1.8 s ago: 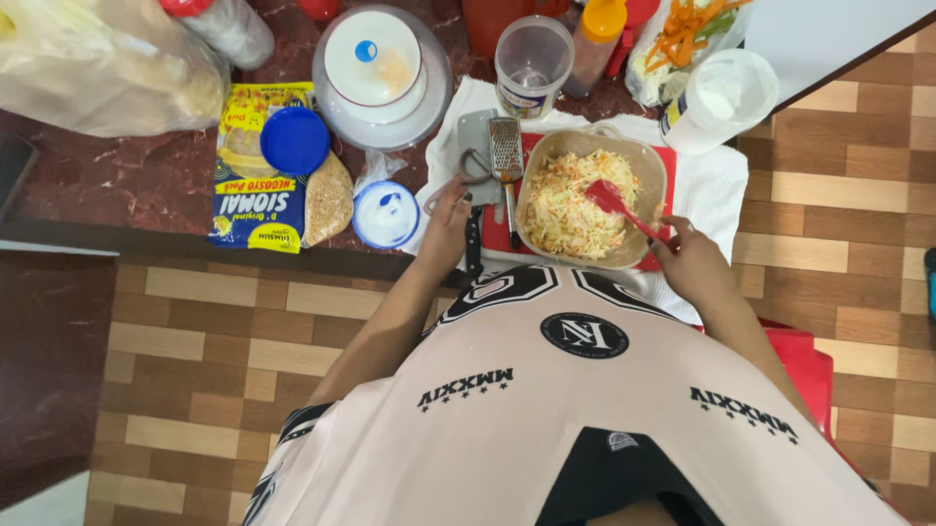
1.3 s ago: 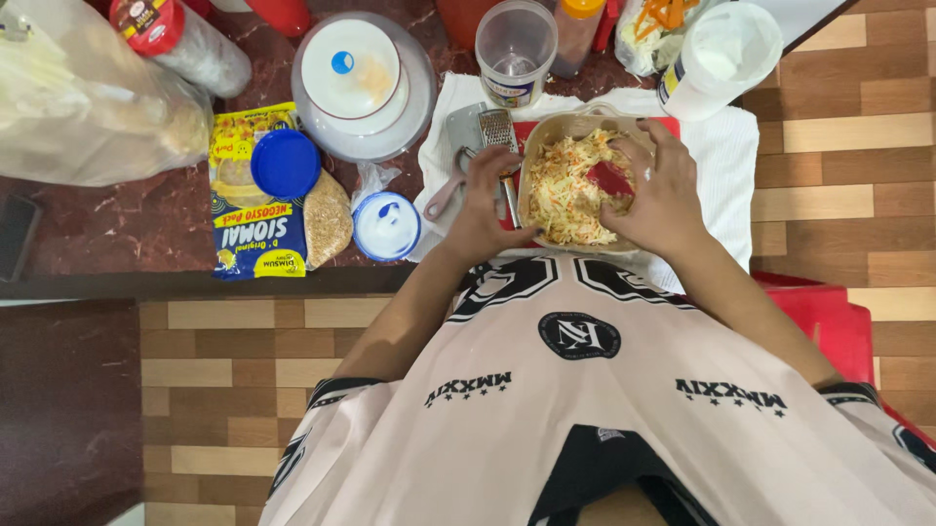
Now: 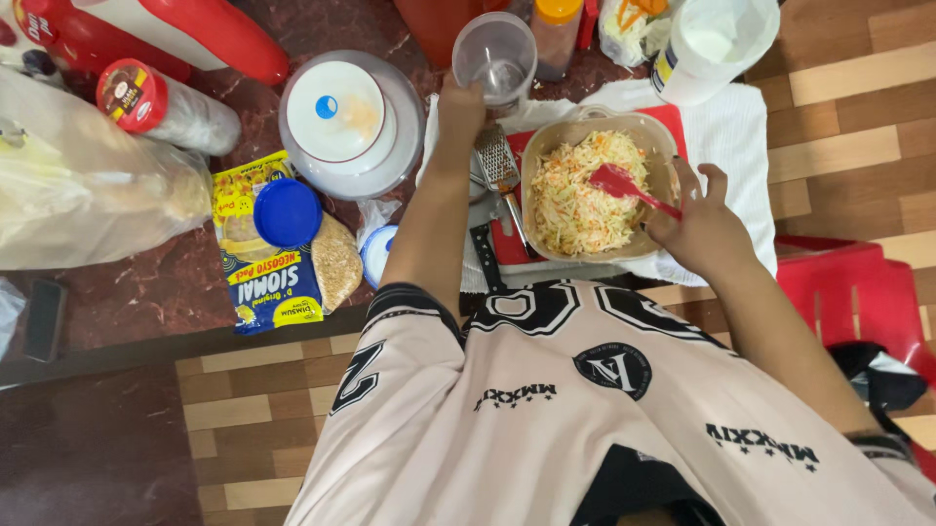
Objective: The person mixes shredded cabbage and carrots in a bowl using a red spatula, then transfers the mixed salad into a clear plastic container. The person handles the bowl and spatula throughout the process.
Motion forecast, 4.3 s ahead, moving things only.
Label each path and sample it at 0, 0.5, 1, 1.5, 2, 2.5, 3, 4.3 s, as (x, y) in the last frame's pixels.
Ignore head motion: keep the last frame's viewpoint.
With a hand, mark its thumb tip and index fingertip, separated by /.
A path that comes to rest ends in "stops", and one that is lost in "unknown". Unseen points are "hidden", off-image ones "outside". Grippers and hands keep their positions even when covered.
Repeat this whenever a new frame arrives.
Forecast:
beige square mixing bowl: (601, 187) (594, 192) (581, 206) (584, 216) (582, 215) (578, 216) (707, 157) (490, 155)
red spatula: (638, 193) (638, 193) (623, 156) (633, 153) (621, 143) (655, 119) (845, 88) hidden
clear round plastic container: (494, 63) (459, 87) (429, 196) (430, 235) (433, 247) (423, 252) (524, 208) (523, 236)
left hand: (477, 87)/(461, 64) (431, 122)/(405, 72) (395, 220)/(381, 182) (398, 246)/(380, 217) (401, 263)/(382, 230) (392, 270)/(367, 237) (485, 221)/(463, 180) (429, 215)/(414, 159)
right hand: (649, 228)/(685, 161) (649, 226)/(674, 160) (663, 162)/(674, 162) (656, 191)/(667, 168) (648, 184)/(664, 150) (647, 188)/(634, 185) (805, 124)/(790, 109) unknown

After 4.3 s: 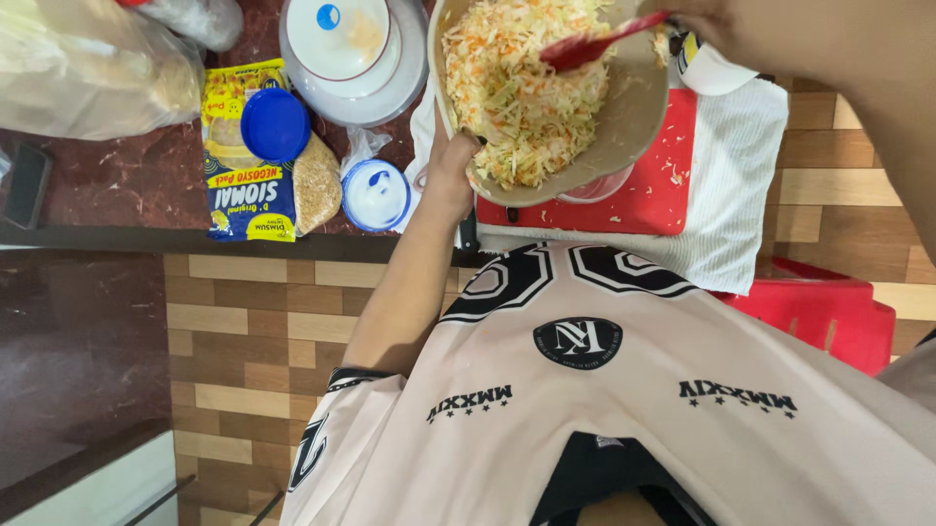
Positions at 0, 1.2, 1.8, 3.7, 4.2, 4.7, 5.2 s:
beige square mixing bowl: (548, 85) (504, 71) (497, 67) (499, 68) (493, 65) stops
red spatula: hidden (601, 103) (612, 72) (586, 37) (588, 58) (590, 80) (592, 102)
left hand: (472, 142)/(465, 76) (447, 98)/(407, 14) (437, 90)/outside (431, 85)/outside (430, 81)/outside (425, 80)/outside (429, 78)/outside

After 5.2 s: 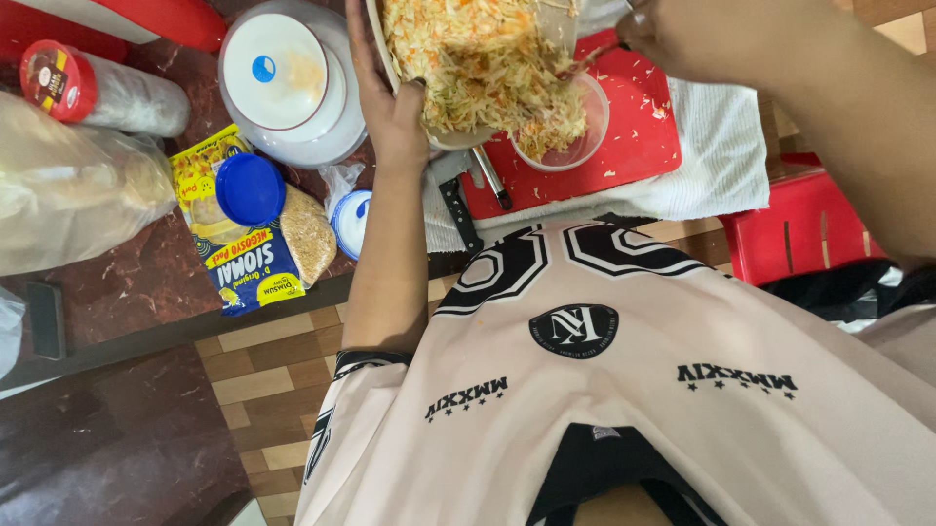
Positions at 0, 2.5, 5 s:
red spatula: (591, 58) hidden (608, 27)

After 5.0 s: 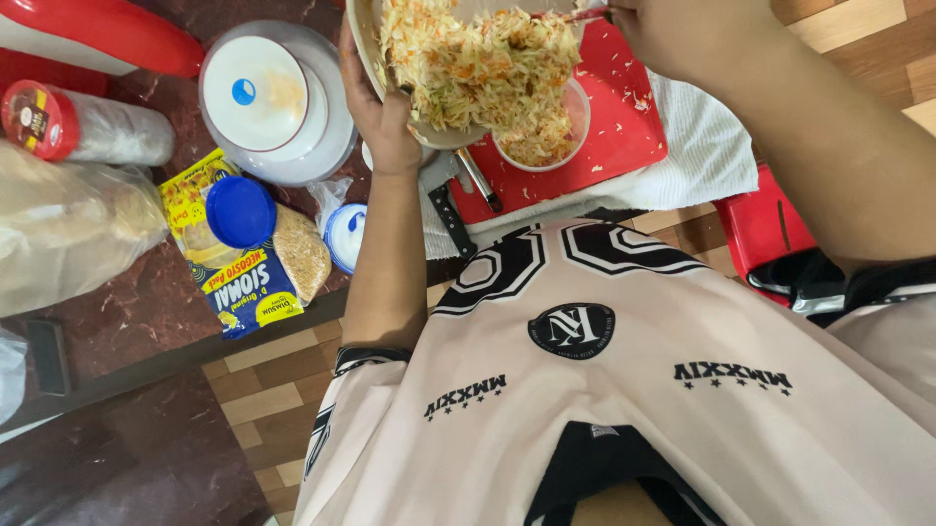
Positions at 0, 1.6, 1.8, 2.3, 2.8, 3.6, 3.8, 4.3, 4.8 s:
beige square mixing bowl: (461, 50) (466, 53) (473, 50) (486, 61) (474, 61) (486, 64) (470, 61) (467, 59) (486, 67)
red spatula: (585, 16) (565, 58) (583, 77) (582, 68) (581, 60) (586, 59) (587, 59) (586, 105) (543, 55)
left hand: (401, 94)/(357, 17) (402, 92)/(353, 15) (405, 90)/(353, 14) (416, 105)/(359, 21) (411, 99)/(345, 21) (422, 110)/(361, 16) (420, 103)/(353, 22) (422, 104)/(352, 25) (432, 117)/(373, 24)
right hand: (632, 14)/(632, 14) (633, 60)/(632, 63) (638, 78)/(643, 76) unknown

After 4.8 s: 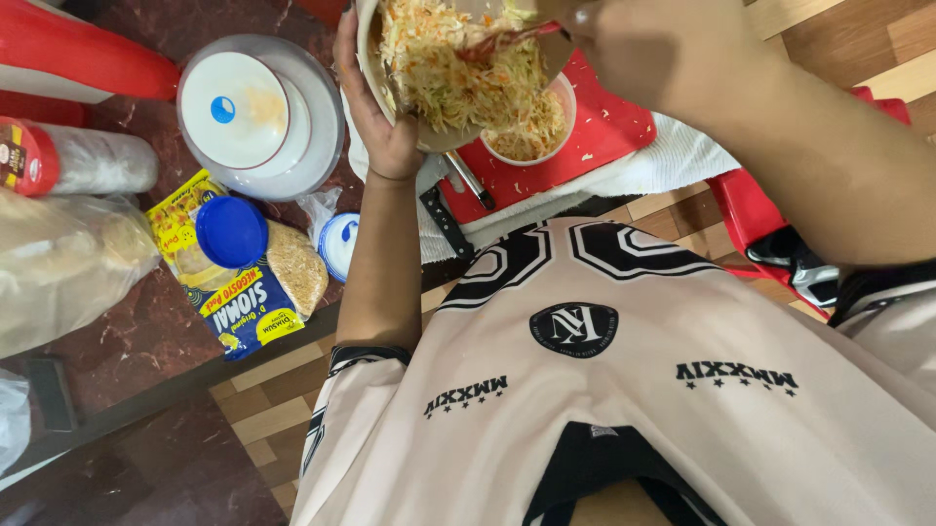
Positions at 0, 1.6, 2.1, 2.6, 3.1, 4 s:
beige square mixing bowl: (464, 53) (473, 45) (474, 47) (488, 41) (486, 45) (505, 37)
red spatula: (519, 35) hidden (541, 66) (572, 41) (501, 97) (571, 75)
left hand: (413, 108)/(347, 20) (413, 109)/(346, 26) (414, 110)/(347, 31) (417, 109)/(357, 13) (428, 111)/(365, 12) (440, 120)/(377, 4)

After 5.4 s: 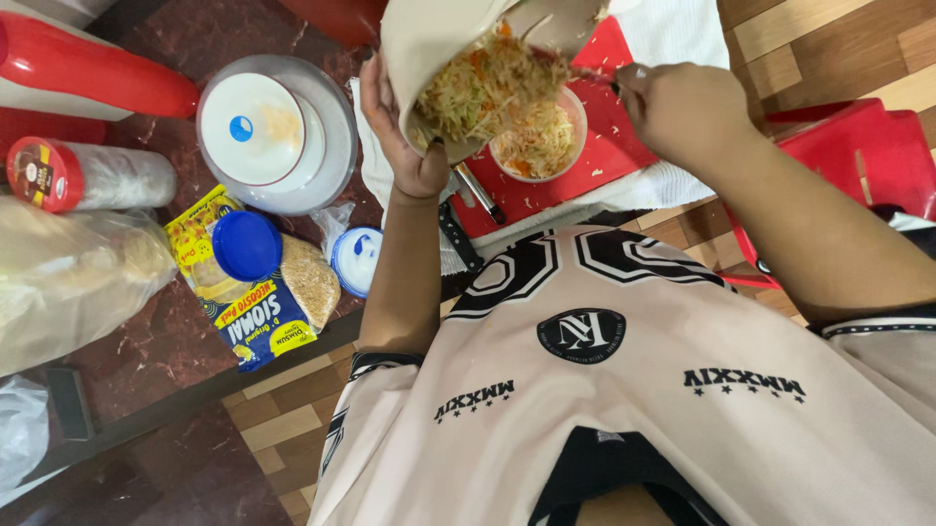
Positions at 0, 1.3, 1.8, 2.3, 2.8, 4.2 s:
beige square mixing bowl: (488, 56) (492, 48) (496, 45) (508, 34) (503, 40) (454, 33)
red spatula: (582, 73) (576, 85) (527, 108) (578, 63) (579, 78) (604, 115)
left hand: (430, 125)/(371, 58) (433, 124)/(370, 39) (445, 119)/(375, 38) (452, 124)/(390, 50) (442, 125)/(381, 48) (422, 111)/(379, 69)
right hand: (629, 87)/(628, 86) (633, 80)/(623, 64) (590, 105)/(581, 88) (639, 59)/(652, 56) (640, 82)/(633, 76) (662, 120)/(647, 111)

